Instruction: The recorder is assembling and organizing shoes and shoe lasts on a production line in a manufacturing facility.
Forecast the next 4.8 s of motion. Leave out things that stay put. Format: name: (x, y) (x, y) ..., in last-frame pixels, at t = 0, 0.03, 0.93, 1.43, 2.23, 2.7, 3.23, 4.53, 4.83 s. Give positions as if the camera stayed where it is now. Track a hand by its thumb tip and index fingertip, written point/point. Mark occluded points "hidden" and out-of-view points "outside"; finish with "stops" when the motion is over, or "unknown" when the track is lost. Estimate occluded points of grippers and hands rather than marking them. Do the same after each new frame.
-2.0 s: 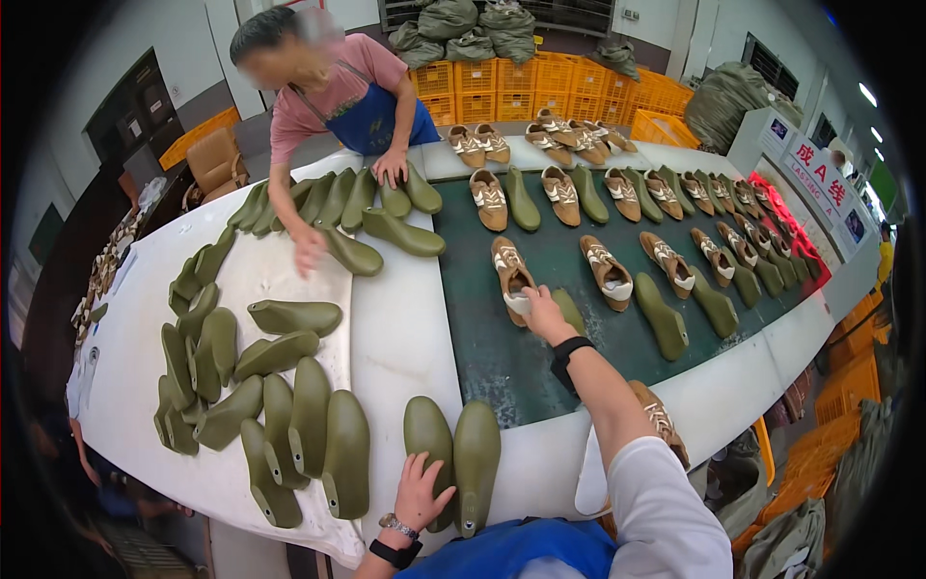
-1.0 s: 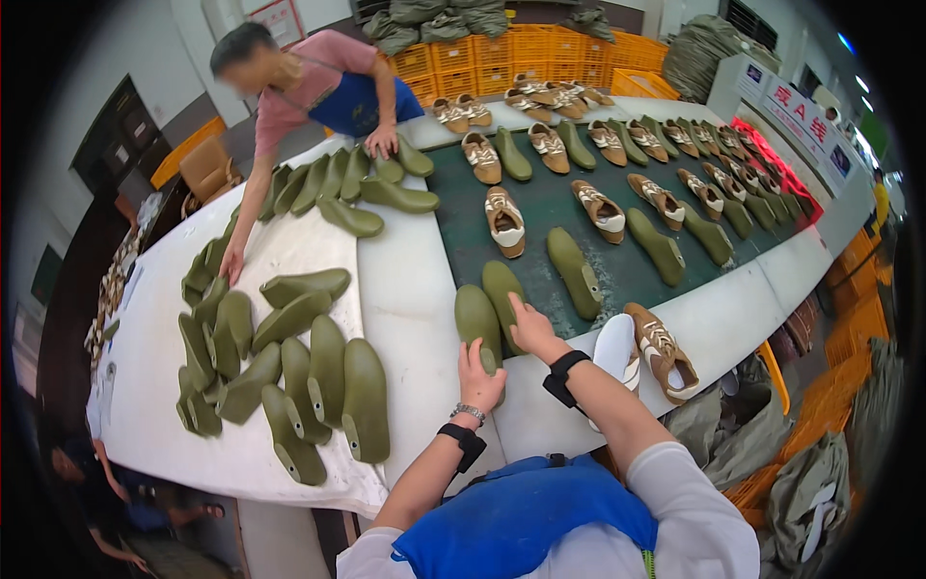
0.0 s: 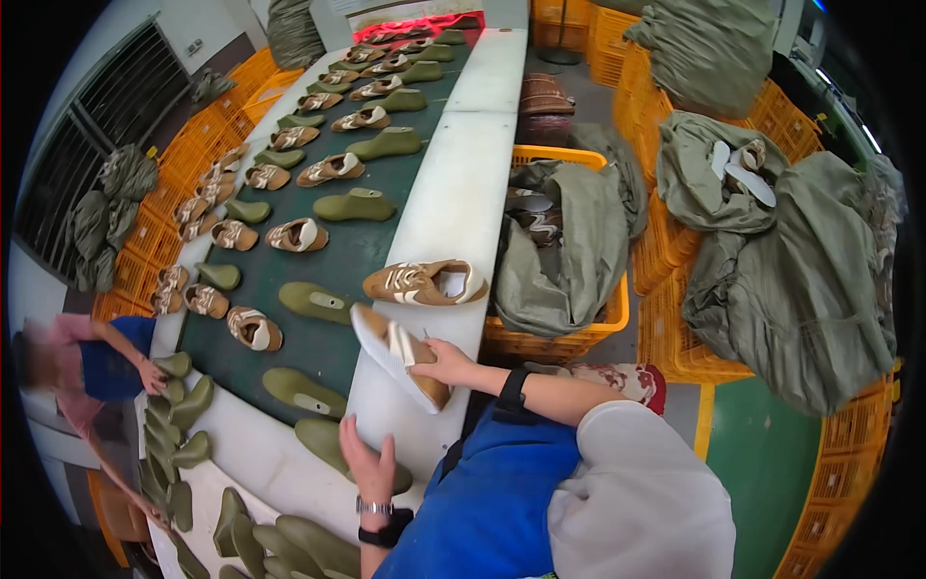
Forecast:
brown sneaker with white stripes: (398, 356) (392, 371) (311, 402) (327, 384) (337, 400) (314, 402) (375, 370) (416, 396) (416, 396)
left hand: (388, 440)/(352, 417) (389, 431)/(353, 410) (344, 431)/(311, 416) (334, 422)/(323, 412) (336, 429)/(329, 412) (356, 436)/(350, 444) (365, 448)/(329, 429) (502, 282)/(510, 248) (524, 287)/(535, 268)
right hand: (412, 370)/(421, 346) (408, 379)/(413, 353) (356, 408)/(334, 399) (349, 409)/(339, 402) (345, 421)/(332, 409) (361, 423)/(343, 404) (405, 360)/(399, 351) (552, 245)/(552, 237) (541, 282)/(539, 273)

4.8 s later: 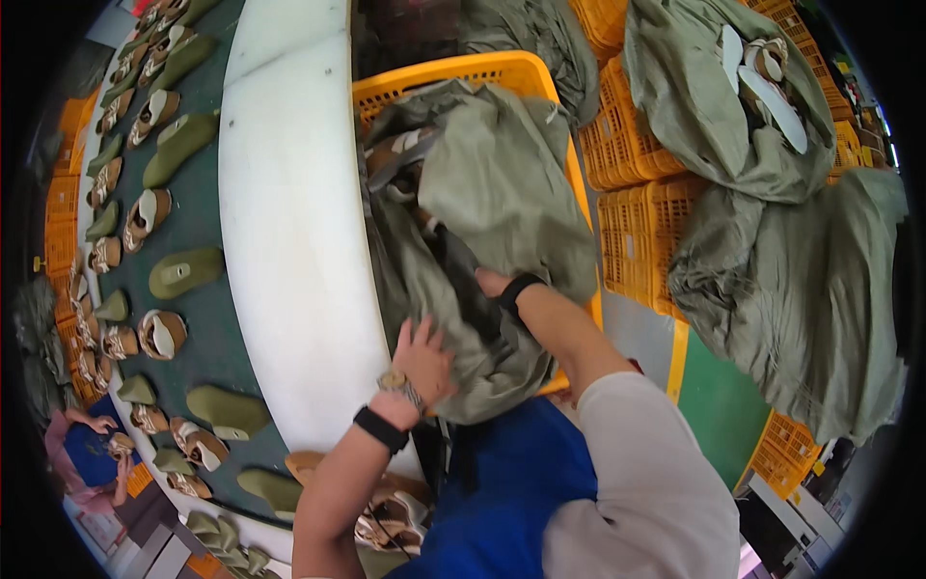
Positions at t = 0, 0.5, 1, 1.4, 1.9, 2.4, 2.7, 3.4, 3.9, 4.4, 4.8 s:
bunch of brown sneakers: hidden (419, 166) (433, 180) (514, 275) (486, 342) (333, 451) (346, 438) stops
bunch of brown sneakers: hidden hidden hidden hidden hidden hidden hidden hidden (468, 215) (448, 167) (459, 180)
grey-green woven sack: (477, 246) (504, 211) (504, 211) (504, 211) (504, 211) (504, 211) (504, 211) (495, 232) (504, 226) (500, 213) (489, 212)
left hand: (449, 384)/(455, 342) (390, 363)/(390, 314) (395, 364)/(393, 317) (408, 358)/(391, 296) (333, 319)/(343, 291) (366, 502)/(312, 470) (333, 510)/(305, 491) (387, 485)/(373, 431) (394, 485)/(374, 431) (398, 495)/(375, 440) (401, 494)/(376, 441)
right hand: (466, 277)/(460, 256) (411, 146)/(450, 160) (449, 167)/(456, 170) (527, 255)/(510, 251) (594, 402)/(561, 319) (327, 454)/(292, 390) (365, 308)/(358, 302) (484, 283)/(491, 269) (466, 245)/(469, 216) (450, 196)/(456, 183) (481, 180)/(481, 174)

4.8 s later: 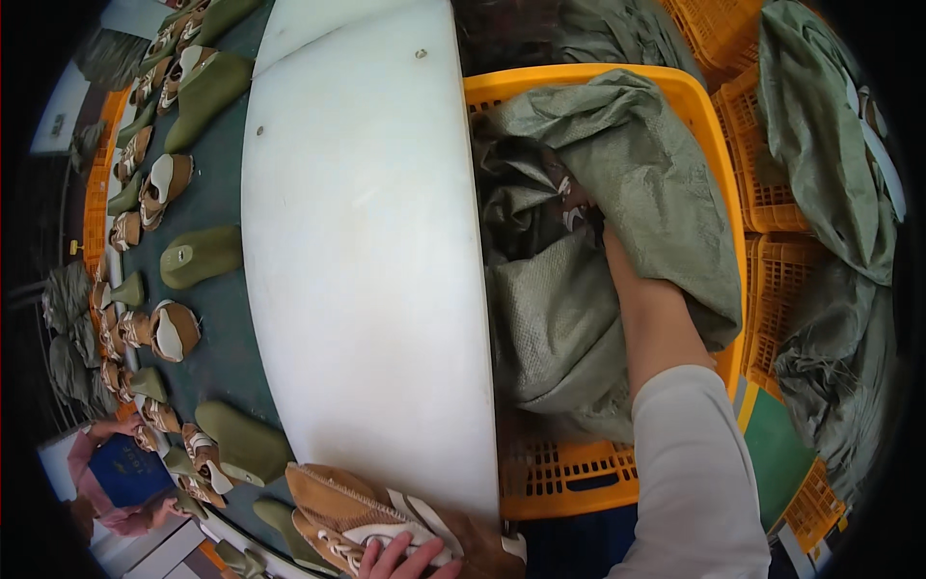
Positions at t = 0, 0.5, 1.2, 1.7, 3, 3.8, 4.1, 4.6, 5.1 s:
bunch of brown sneakers: (573, 203) (545, 191) hidden (362, 420) (292, 362) stops
brown sneaker with white stripes: hidden hidden hidden hidden outside (569, 357) (593, 386) (655, 555) outside
grey-green woven sack: (600, 246) (595, 250) (658, 528) stops
left hand: outside/(452, 564) outside/(449, 569) (516, 543)/(516, 462) (459, 566)/(414, 541) outside (567, 374)/(568, 351) (592, 392)/(594, 386) outside/(650, 569) outside
right hand: (596, 206)/(595, 197) (556, 206)/(555, 197) (837, 439)/(865, 394) (355, 450)/(328, 392) (707, 501)/(706, 500) (705, 553)/(713, 546) (715, 525)/(717, 519) (722, 513)/(738, 497) unknown

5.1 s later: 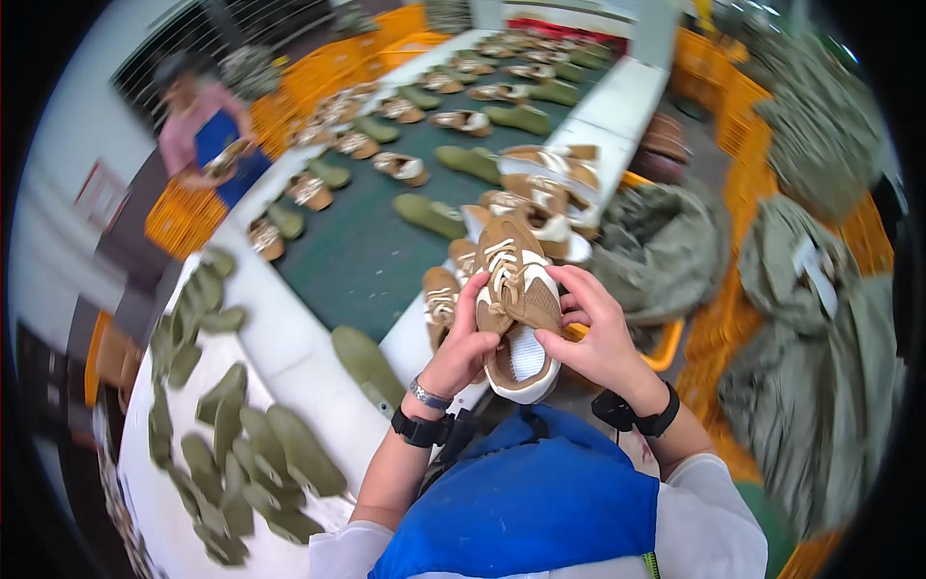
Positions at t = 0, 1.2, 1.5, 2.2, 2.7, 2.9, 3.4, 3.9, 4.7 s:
green shoe last: (368, 368) (368, 368) (368, 368) (368, 368) (371, 366) (369, 366) (375, 382) (373, 367) (362, 246)
green shoe last: (305, 449) (305, 449) (305, 449) (310, 444) (333, 429) (340, 422) (340, 430) (344, 423) (344, 422)
brown sneaker with white stripes: (517, 304) (281, 424) (278, 321) (240, 256) stops
left hand: (500, 341)/(485, 276) (298, 430)/(307, 418) (307, 434)/(290, 421) (327, 465)/(305, 457) (347, 449)/(327, 437) (354, 441)/(331, 431) (352, 448)/(327, 442) (357, 442)/(328, 431) (364, 448)/(333, 438)
right hand: (540, 337)/(548, 273) (318, 428)/(312, 417) (279, 331)/(280, 316) (380, 345)/(372, 341) (397, 431)/(373, 403) (395, 423)/(364, 406) (251, 156)/(260, 165) (370, 409)/(356, 399) (371, 261)/(368, 257)

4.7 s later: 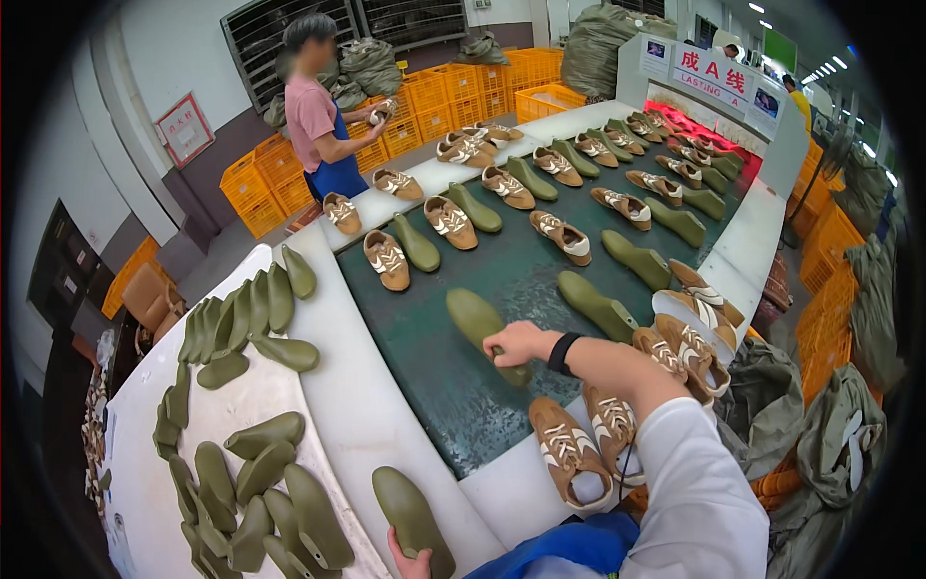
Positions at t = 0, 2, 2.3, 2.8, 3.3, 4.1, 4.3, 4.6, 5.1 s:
green shoe last: (485, 331) (518, 334) stops
brown sneaker with white stripes: (570, 455) (511, 447) (536, 313) (517, 271) (537, 271) stops
brown sneaker with white stripes: (613, 433) (613, 433) (613, 433) (613, 433) (608, 443) (484, 458) (489, 461) (489, 463) (447, 458)
left hand: (429, 552)/(393, 530) (484, 439)/(479, 420) (495, 443)/(478, 415) (422, 548)/(388, 530) (428, 544)/(392, 523) (480, 490)/(472, 475) (483, 501)/(479, 490) (494, 512)/(489, 502) (442, 498)/(432, 484)
right hand: (501, 364)/(497, 356) (542, 488)/(534, 467) (554, 335)/(553, 324) (535, 303)/(524, 289) (640, 473)/(629, 456) (517, 539)/(511, 520) (518, 507)/(513, 490) (523, 505)/(517, 504) (523, 524)/(515, 506)

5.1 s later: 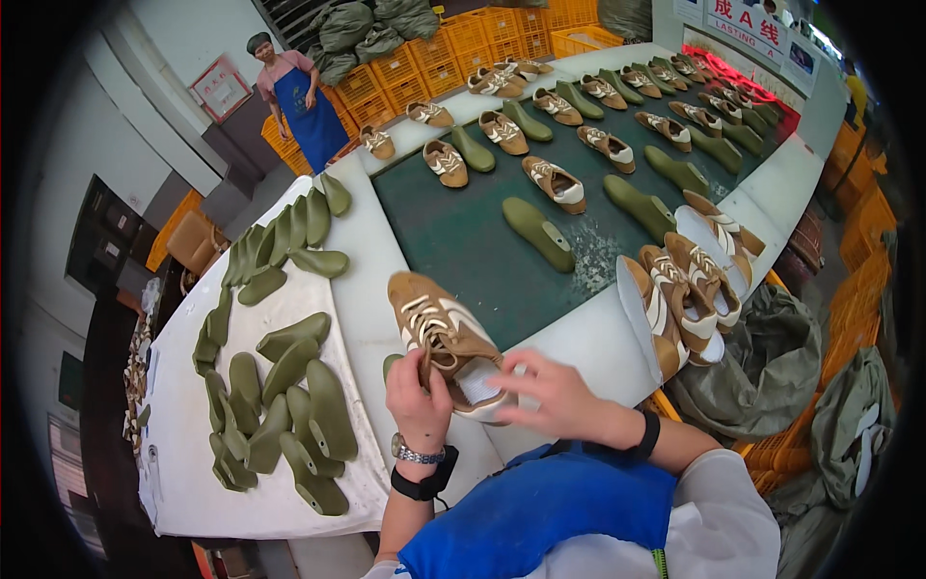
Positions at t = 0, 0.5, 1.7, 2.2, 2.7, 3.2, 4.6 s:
brown sneaker with white stripes: (449, 342) (499, 232) (508, 208) stops
green shoe last: (392, 369) (415, 406) (468, 297) (485, 289) stops
brown sneaker with white stripes: (647, 318) (647, 318) (647, 318) (647, 318) (640, 311) (530, 376) (414, 334)
left hand: (432, 370)/(423, 352) (427, 437)/(399, 411) (357, 482)/(343, 473) (451, 443)/(446, 419) (518, 441)/(525, 414) (534, 392)/(505, 361) (400, 367)/(389, 355)
right hand: (504, 404)/(498, 382) (516, 257)/(507, 247) (478, 319)/(471, 287) (541, 323)/(536, 301) (660, 349)/(678, 336) (523, 447)/(511, 428) (447, 385)/(439, 361)

